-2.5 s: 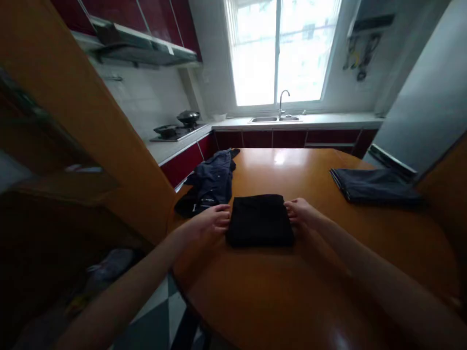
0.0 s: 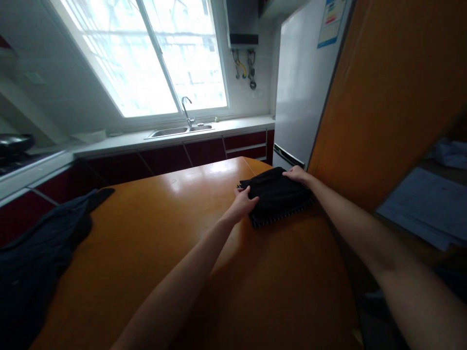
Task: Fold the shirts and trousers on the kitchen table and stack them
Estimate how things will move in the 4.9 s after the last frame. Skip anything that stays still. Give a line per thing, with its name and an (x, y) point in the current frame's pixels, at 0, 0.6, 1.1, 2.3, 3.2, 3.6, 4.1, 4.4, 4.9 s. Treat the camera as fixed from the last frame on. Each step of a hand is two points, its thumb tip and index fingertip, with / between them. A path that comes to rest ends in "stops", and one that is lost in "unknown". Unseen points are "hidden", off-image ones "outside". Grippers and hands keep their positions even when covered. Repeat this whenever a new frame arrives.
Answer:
navy button-up shirt: (33, 264) (33, 264) (33, 264) (33, 264) (25, 282) (17, 282) (57, 287) (62, 297) (58, 299)
left hand: (260, 193)/(253, 182) (278, 227)/(281, 207) (203, 246)/(203, 230) (162, 346)/(172, 301) (47, 331)/(39, 330) outside/(8, 318) (114, 319)/(124, 318) (100, 327)/(122, 314) (132, 337)/(138, 301)
right hand: (282, 173)/(285, 175) (274, 173)/(277, 167) (211, 235)/(214, 219) (168, 335)/(175, 295) (170, 339)/(177, 300) (170, 339)/(176, 300) (171, 332)/(174, 288) outside/(154, 307) outside

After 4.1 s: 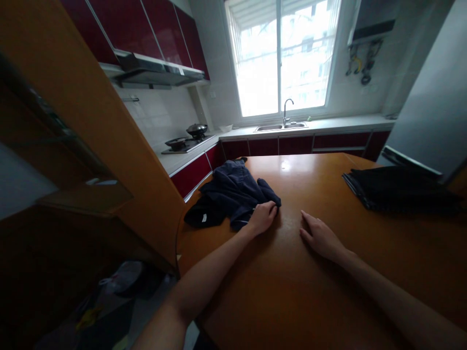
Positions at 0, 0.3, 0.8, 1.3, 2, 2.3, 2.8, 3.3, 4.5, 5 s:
navy button-up shirt: (239, 190) (242, 194) (240, 195) (248, 202) (279, 222) (296, 220) (297, 217) (296, 226) (290, 262) (290, 255)
left hand: (277, 208)/(277, 211) (276, 205)/(279, 207) (285, 219)/(284, 207) (298, 244)/(311, 243) (256, 197)/(259, 195) (263, 206)/(265, 202) (277, 216)/(279, 213) (273, 228)/(263, 232) (294, 219)/(296, 216) (277, 213)/(280, 202)
right hand: (301, 229)/(299, 212) (297, 232)/(292, 213) (290, 241)/(278, 231) (310, 212)/(304, 208) (330, 210)/(325, 203) (372, 206)/(368, 203) (351, 206)/(345, 204) (345, 239)/(339, 244) (290, 265)/(281, 257) (305, 221)/(299, 223)

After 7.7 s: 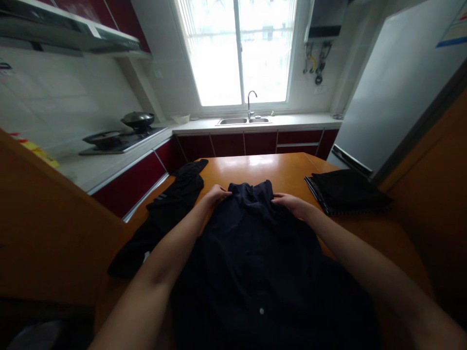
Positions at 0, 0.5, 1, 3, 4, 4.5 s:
navy button-up shirt: (258, 261) (262, 245) (258, 237) stops
left hand: (233, 195)/(227, 194) (221, 184)/(217, 182) (216, 183)/(212, 176) (247, 182)/(243, 178) (246, 189)/(249, 191) (242, 180)/(241, 177)
right hand: (270, 203)/(268, 198) (291, 178)/(294, 172) (293, 173)/(294, 167) (271, 181)/(274, 175) (266, 186)/(264, 188) (268, 178)/(267, 176)

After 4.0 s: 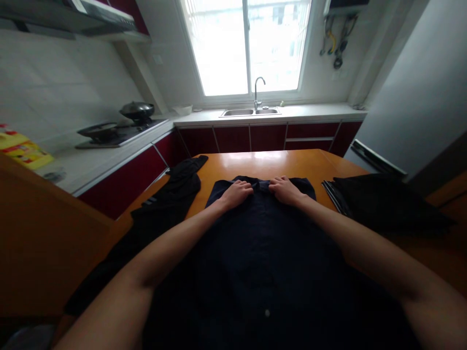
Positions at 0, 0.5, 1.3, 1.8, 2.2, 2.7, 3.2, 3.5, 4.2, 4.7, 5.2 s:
left hand: (250, 195)/(254, 196) (246, 182)/(245, 178) (239, 169)/(245, 166) (242, 192)/(251, 184) (251, 173)/(244, 158) (228, 176)/(225, 172) (222, 179)/(216, 177) (252, 186)/(251, 177) unknown
right hand: (275, 192)/(272, 194) (277, 180)/(276, 178) (283, 164)/(284, 166) (264, 192)/(263, 182) (267, 190)/(268, 180) (267, 190)/(268, 180) (268, 190)/(268, 180) (267, 190)/(266, 180) (266, 204)/(265, 191) (283, 184)/(286, 175) (263, 183)/(264, 175)

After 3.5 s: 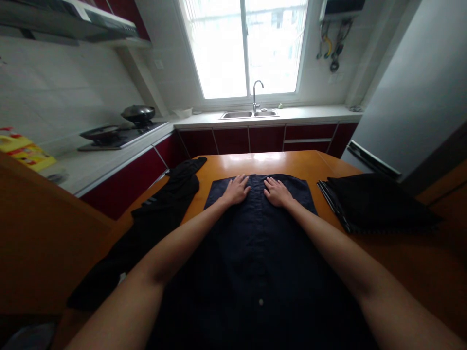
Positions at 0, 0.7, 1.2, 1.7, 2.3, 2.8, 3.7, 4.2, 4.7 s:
right hand: (263, 191)/(263, 181) (262, 204)/(261, 191) (279, 184)/(282, 176) (260, 184)/(260, 176) (260, 190)/(262, 182) (261, 189)/(261, 181) (258, 191)/(259, 181) (261, 188)/(262, 179) (253, 214)/(246, 203)

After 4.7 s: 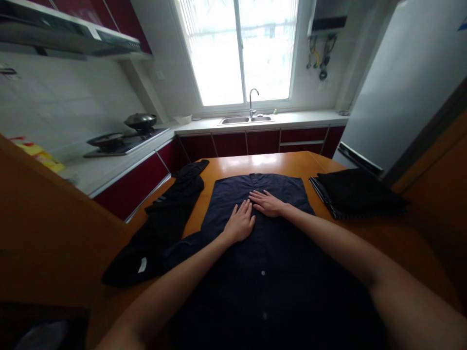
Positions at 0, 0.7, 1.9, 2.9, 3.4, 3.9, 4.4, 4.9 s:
navy button-up shirt: (260, 238) (259, 236) (259, 239) (258, 247) (265, 247) (263, 246) stops
left hand: (255, 216)/(253, 204) (255, 217)/(254, 203) (255, 214)/(254, 203) (277, 224)/(280, 210) (333, 267)/(330, 240) (332, 266)/(332, 243) unknown
right hand: (253, 206)/(247, 197) (255, 196)/(251, 185) (351, 240)/(346, 236) (391, 277)/(389, 270) (419, 298)/(410, 282) (410, 315)/(422, 300) (386, 344)/(371, 329) outside

